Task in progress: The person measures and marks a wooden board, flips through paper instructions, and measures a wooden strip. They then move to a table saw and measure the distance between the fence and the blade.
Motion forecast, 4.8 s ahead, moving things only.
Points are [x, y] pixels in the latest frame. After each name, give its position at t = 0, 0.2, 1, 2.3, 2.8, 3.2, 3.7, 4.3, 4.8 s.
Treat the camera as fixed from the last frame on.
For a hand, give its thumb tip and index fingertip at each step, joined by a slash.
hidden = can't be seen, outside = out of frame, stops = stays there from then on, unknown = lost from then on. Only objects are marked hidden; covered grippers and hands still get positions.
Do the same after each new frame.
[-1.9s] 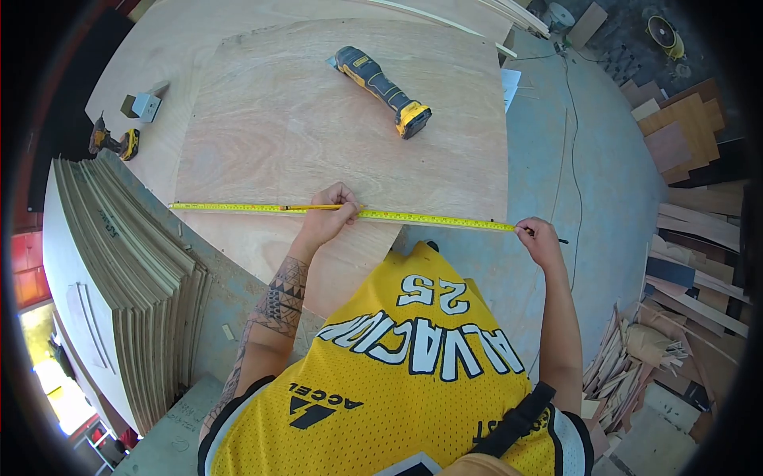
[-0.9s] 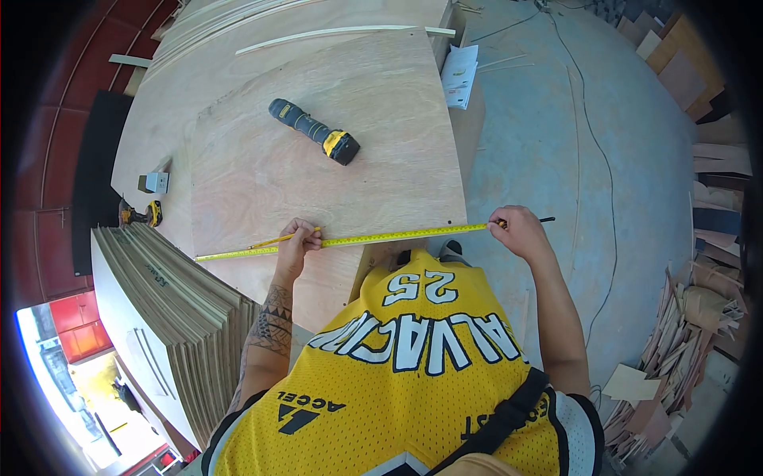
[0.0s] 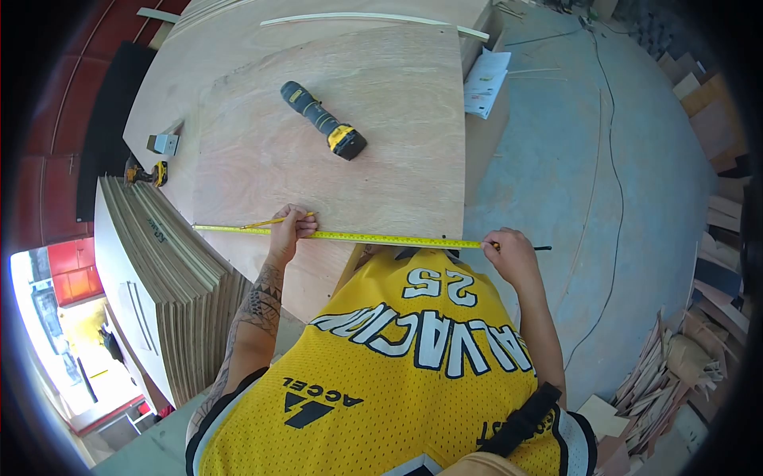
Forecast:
yellow tape measure: [492, 245] [495, 244] [508, 244] [489, 238] [487, 238] [488, 237] [490, 237] stops
yellow pencil: [277, 220] [278, 221] hidden [302, 239] [305, 244] [304, 242] [303, 240] [309, 240] [311, 239]
right hand: [487, 246]/[488, 246] [490, 246]/[492, 246] [496, 250]/[502, 243] stops

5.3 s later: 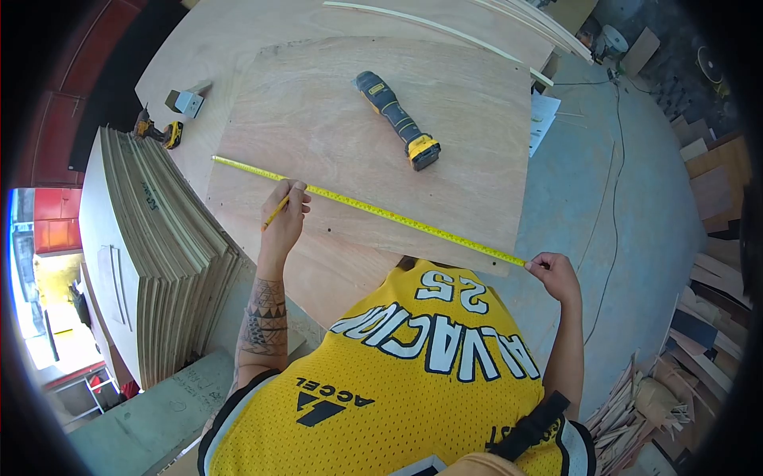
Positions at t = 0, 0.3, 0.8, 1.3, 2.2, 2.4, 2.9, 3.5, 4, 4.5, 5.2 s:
yellow tape measure: [536, 265] [544, 234] [556, 127] [557, 99] [553, 83] [551, 70] [551, 75] [550, 71] [551, 71] [555, 78] [543, 154]
yellow pencil: [277, 211] [302, 214] [350, 211] [347, 214] [323, 77] [374, 28] [404, 37] [403, 36] [404, 33] [404, 32] [358, 102]
left hand: [301, 187]/[306, 192] [316, 189]/[320, 191] [346, 187]/[334, 174] [343, 188]/[332, 179] [351, 54]/[353, 48] [402, 30]/[402, 30] [427, 48]/[425, 48] [427, 47]/[424, 48] [428, 44]/[424, 47] [429, 43]/[424, 48] [365, 73]/[349, 70]
right hand: [528, 267]/[534, 269] [532, 232]/[536, 238] [549, 125]/[557, 137] [551, 98]/[558, 102] [551, 81]/[556, 85] stops

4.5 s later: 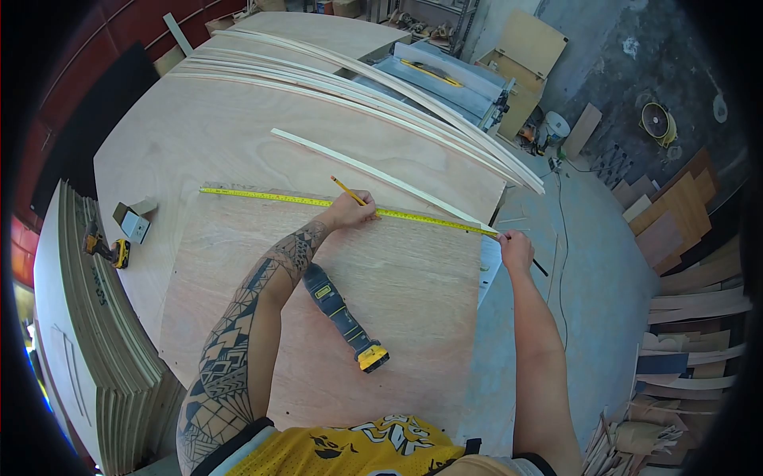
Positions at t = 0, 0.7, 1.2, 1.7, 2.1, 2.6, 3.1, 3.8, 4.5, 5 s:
yellow tape measure: [504, 238] [488, 325] [467, 345] [442, 349] [420, 343] [420, 343] [420, 343] [452, 296] stops
yellow pencil: [351, 193] [304, 309] [295, 364] [290, 409] [287, 438] [403, 455] [392, 391] [369, 417] outside hidden
black and yellow oscillating multi-tool: [342, 318] [342, 318] [335, 322] [238, 333] stops
pale wooden strip: [384, 175] [384, 175] [384, 175] [384, 175] [384, 175] [393, 160] [361, 263] [369, 271] [372, 285] [374, 282]
left hand: [376, 208]/[371, 212] [310, 279]/[293, 269] [350, 328]/[336, 321] [241, 339]/[240, 335] [271, 428]/[251, 421] [390, 438]/[374, 426] [414, 378]/[417, 374] [369, 408]/[355, 396] [352, 471]/[347, 460] [376, 458]/[368, 451]
right hand: [500, 236]/[505, 238] [472, 315]/[469, 317] [455, 345]/[454, 341] [430, 355]/[433, 335] [443, 281]/[450, 255] [492, 211]/[493, 203] [420, 390]/[411, 388] [433, 312]/[462, 287] [356, 377]/[356, 353] [367, 366]/[370, 348]

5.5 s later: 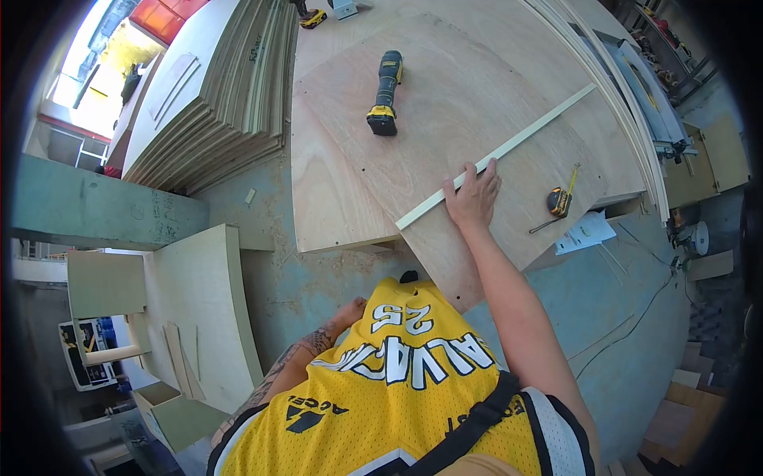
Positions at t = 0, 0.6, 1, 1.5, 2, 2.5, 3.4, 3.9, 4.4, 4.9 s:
pale wooden strip: [501, 151] [503, 149] [505, 150] [505, 151] [506, 147] [478, 145] [504, 125] [502, 134] [508, 141] [503, 151]
red and yellow cordless impact driver: [306, 12] [306, 12] [306, 12] [306, 12] [306, 12] [306, 12] [302, 4] [313, 9] [312, 13] [334, 56]
left hand: [369, 309]/[369, 306] [373, 338]/[372, 329] [355, 315]/[355, 312] [323, 270]/[329, 272] [349, 212]/[357, 201] [354, 208]/[360, 186] [303, 8]/outside outside [290, 5]/outside [303, 44]/[317, 31]
right hand: [449, 178]/[471, 164] [450, 177]/[470, 166] [451, 180]/[473, 164] [451, 182]/[488, 170] [412, 227]/[444, 215] [406, 211]/[399, 196] [420, 211]/[434, 218] [411, 214]/[431, 218] [414, 211]/[436, 223] [394, 253]/[409, 277]

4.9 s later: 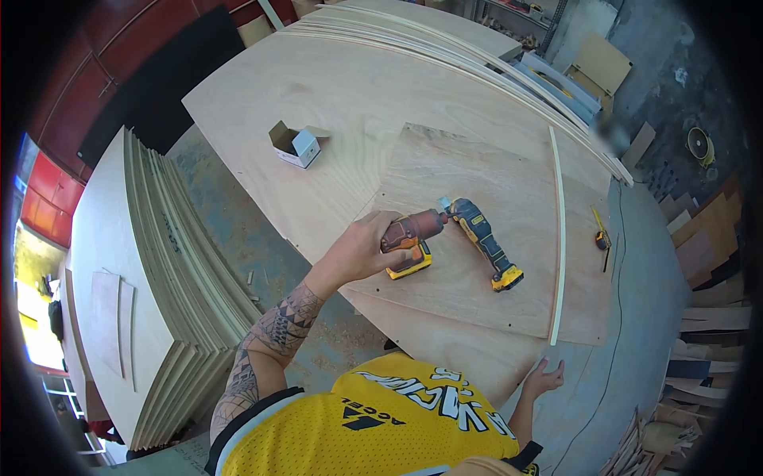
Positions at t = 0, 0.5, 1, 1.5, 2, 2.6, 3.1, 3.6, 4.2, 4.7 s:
pale wooden strip: [561, 230] [561, 230] [561, 230] [561, 230] [561, 230] [561, 230] [561, 230] [562, 230] [560, 234] [540, 226]
small open cardboard screw box: [297, 145] [299, 143] [302, 160] [281, 150] [521, 327] [490, 288] [475, 286] [483, 286] [488, 280] [488, 280]
left hand: [406, 251]/[399, 220] [309, 159]/[283, 149] [310, 168]/[302, 164] [285, 185]/[275, 173] [509, 349]/[498, 339] [470, 300]/[465, 289] [467, 293]/[470, 278] [474, 294]/[476, 287] [478, 314]/[469, 308] [546, 366]/[535, 364]
right hand: [547, 359]/[565, 361] [551, 380]/[554, 386] [523, 403]/[527, 409] [525, 381]/[529, 384] [545, 419]/[544, 419] [588, 381]/[590, 377] [565, 306]/[570, 282] [557, 307]/[554, 280] [558, 304]/[557, 276] [545, 280]/[540, 257]

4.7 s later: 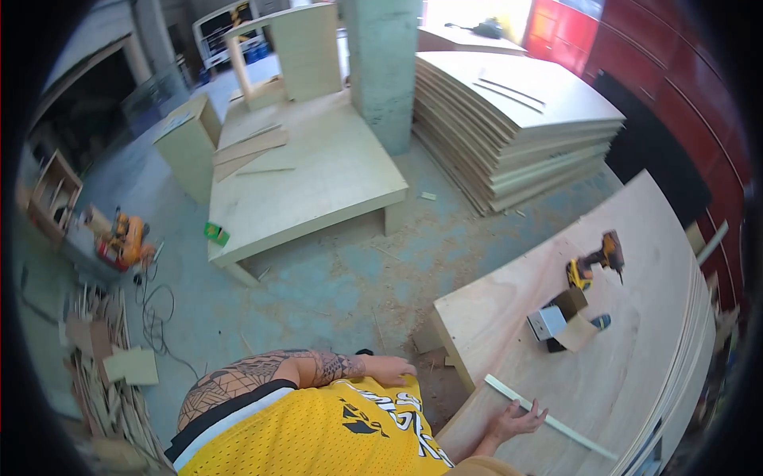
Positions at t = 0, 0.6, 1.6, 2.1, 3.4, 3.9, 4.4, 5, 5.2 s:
left hand: [404, 383]/[412, 375] [256, 404]/[257, 406] [180, 309]/[182, 310] [170, 304]/[172, 309] [160, 138]/[160, 136] [165, 131]/[167, 128] stops
right hand: [517, 401]/[538, 403] [328, 346]/[336, 337] [226, 278]/[235, 282] [211, 252]/[220, 255] [186, 128]/[189, 124] stops

